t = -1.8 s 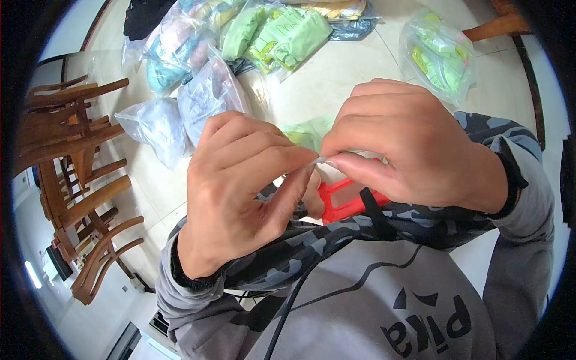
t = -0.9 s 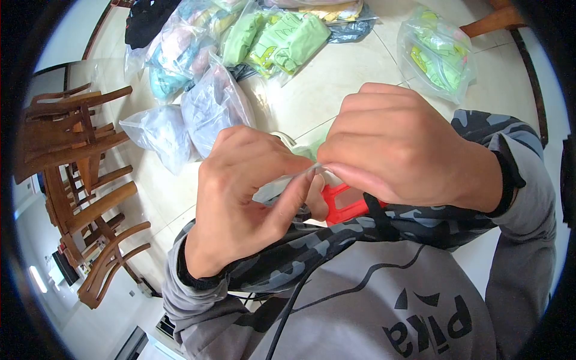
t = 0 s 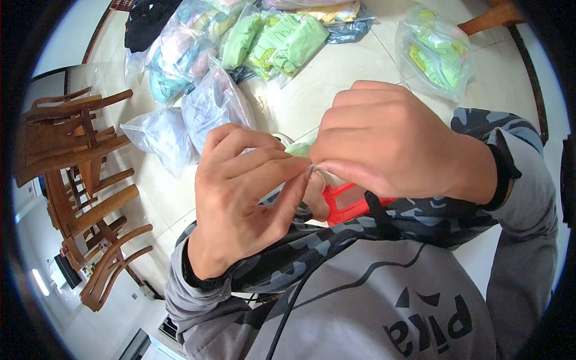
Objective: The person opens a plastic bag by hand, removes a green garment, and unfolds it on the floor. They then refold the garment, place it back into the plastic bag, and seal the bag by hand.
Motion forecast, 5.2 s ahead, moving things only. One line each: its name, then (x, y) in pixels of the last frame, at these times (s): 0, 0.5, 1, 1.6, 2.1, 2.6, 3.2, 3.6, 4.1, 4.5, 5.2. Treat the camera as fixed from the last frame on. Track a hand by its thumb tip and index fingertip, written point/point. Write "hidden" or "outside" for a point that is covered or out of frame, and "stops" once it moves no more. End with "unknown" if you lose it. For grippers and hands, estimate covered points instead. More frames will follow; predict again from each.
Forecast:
clear plastic zip bag containing a green garment: (302, 148) (308, 139) (310, 138) (314, 141) (316, 138) (312, 144) (306, 154) (294, 142) (306, 152) (309, 134) (303, 133)
left hand: (290, 174)/(295, 163) (292, 161)/(300, 143) (289, 163)/(294, 152) (291, 164)/(297, 155) (291, 165)/(297, 153) (294, 170)/(301, 158) (276, 164)/(277, 157) (242, 163)/(239, 157) (283, 149)/(285, 136) (281, 140)/(281, 131) (275, 135)/(275, 129)
right hand: (336, 163)/(332, 152) (341, 153)/(339, 144) (349, 151)/(346, 137) (348, 150)/(344, 141) (350, 151)/(349, 138) (343, 160)/(341, 147) (346, 144)/(345, 135) (353, 120)/(358, 111) (327, 132)/(325, 125) (331, 127)/(328, 111) (325, 117)/(325, 104)

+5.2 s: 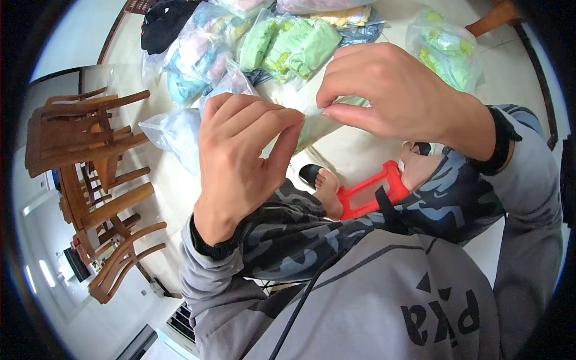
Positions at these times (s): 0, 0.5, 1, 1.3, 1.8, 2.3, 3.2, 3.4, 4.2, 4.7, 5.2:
clear plastic zip bag containing a green garment: (316, 124) (314, 127) (321, 130) (321, 132) (322, 133) (319, 132) (318, 136) (320, 135) (315, 135) (319, 140) (316, 136)
left hand: (292, 127)/(291, 120) (295, 130)/(296, 126) (300, 135)/(300, 130) (291, 134)/(293, 130) (294, 138)/(297, 132) (294, 136)/(298, 127) (300, 142)/(301, 135) (300, 141)/(301, 136) (297, 141)/(299, 135) (302, 143)/(304, 139) (294, 141)/(298, 139)
right hand: (335, 111)/(335, 100) (332, 113)/(333, 101) (342, 119)/(344, 108) (349, 117)/(346, 107) (344, 122)/(346, 111) (339, 120)/(343, 111) (340, 129)/(337, 118) (338, 131)/(338, 118) (336, 132)/(332, 116) (334, 133)/(330, 124) (337, 127)/(332, 114)

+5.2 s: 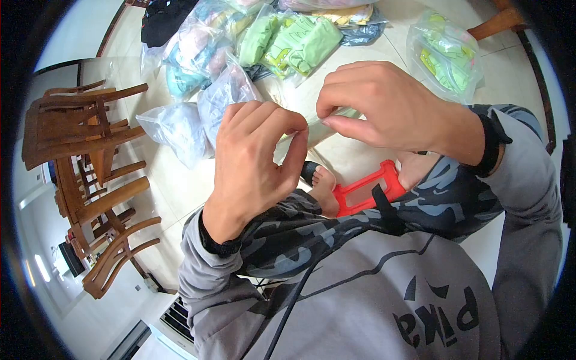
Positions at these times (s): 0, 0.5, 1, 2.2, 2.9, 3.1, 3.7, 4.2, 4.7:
clear plastic zip bag containing a green garment: (317, 130) (318, 130) (318, 129) (321, 127) (320, 131) (322, 133) (316, 125) (315, 111) (313, 109)
right hand: (339, 122)/(334, 109) (337, 121)/(337, 108) (340, 122)/(338, 111) (346, 114)/(346, 104) (341, 125)/(338, 117) (340, 127)/(337, 117) (347, 103)/(350, 91) (366, 87)/(368, 76) (344, 106)/(345, 97)

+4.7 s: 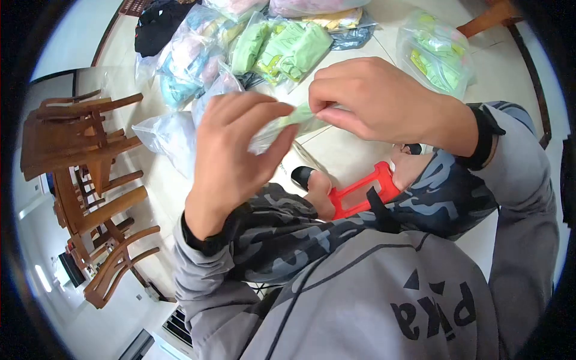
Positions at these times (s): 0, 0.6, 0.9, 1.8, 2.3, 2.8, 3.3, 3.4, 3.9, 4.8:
clear plastic zip bag containing a green garment: (301, 118) (303, 113) (306, 124) (313, 131) (307, 120) (308, 120) (311, 127) (312, 130) (310, 128) (313, 133)
left hand: (285, 126)/(282, 115) (285, 127)/(284, 123) (287, 128)/(287, 122) (297, 134)/(299, 130) (281, 131)/(280, 126) (280, 131)/(280, 129) (289, 141)/(290, 136) stops
right hand: (330, 114)/(331, 105) (331, 115)/(328, 99) (327, 118)/(326, 105) (331, 126)/(328, 115) (350, 109)/(344, 92) (350, 92)/(344, 81) (347, 111)/(338, 102) (348, 112)/(338, 104) (339, 128)/(334, 115) (337, 128)/(334, 116)

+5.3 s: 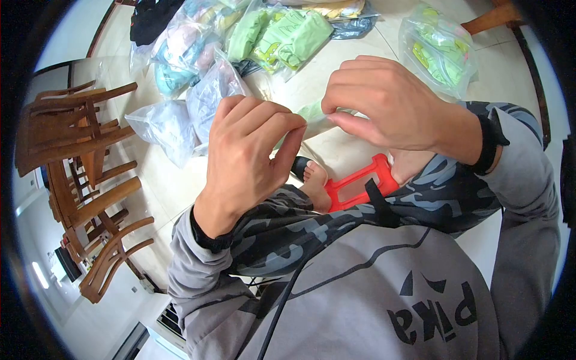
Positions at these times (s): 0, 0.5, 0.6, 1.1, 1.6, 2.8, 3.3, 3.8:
clear plastic zip bag containing a green garment: (314, 119) (313, 122) (314, 122) (314, 124) (312, 128) (311, 115) (309, 125) (304, 110)
right hand: (344, 119)/(341, 108) (338, 118)/(339, 105) (338, 118)/(338, 105) (337, 120)/(335, 109) (328, 123)/(326, 114) (335, 108)/(335, 96) (374, 91)/(374, 83) (387, 74)/(391, 69)

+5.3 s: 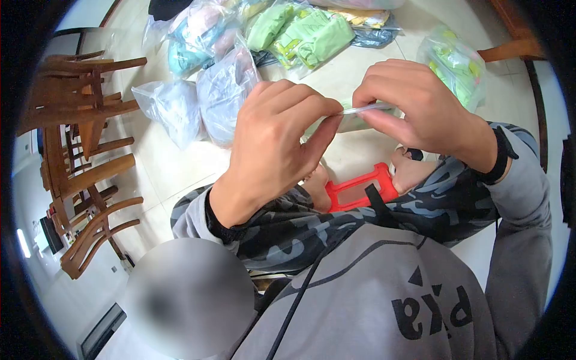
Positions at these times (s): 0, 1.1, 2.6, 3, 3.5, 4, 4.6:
left hand: (326, 121)/(332, 110) (323, 120)/(321, 115) (331, 125)/(332, 116) (330, 124)/(334, 117) (330, 128)/(336, 121) stops
right hand: (368, 114)/(368, 102) (380, 111)/(375, 97) (366, 122)/(368, 109) (366, 120)/(368, 108) (368, 122)/(368, 108) (368, 123)/(370, 112) (364, 124)/(366, 114)

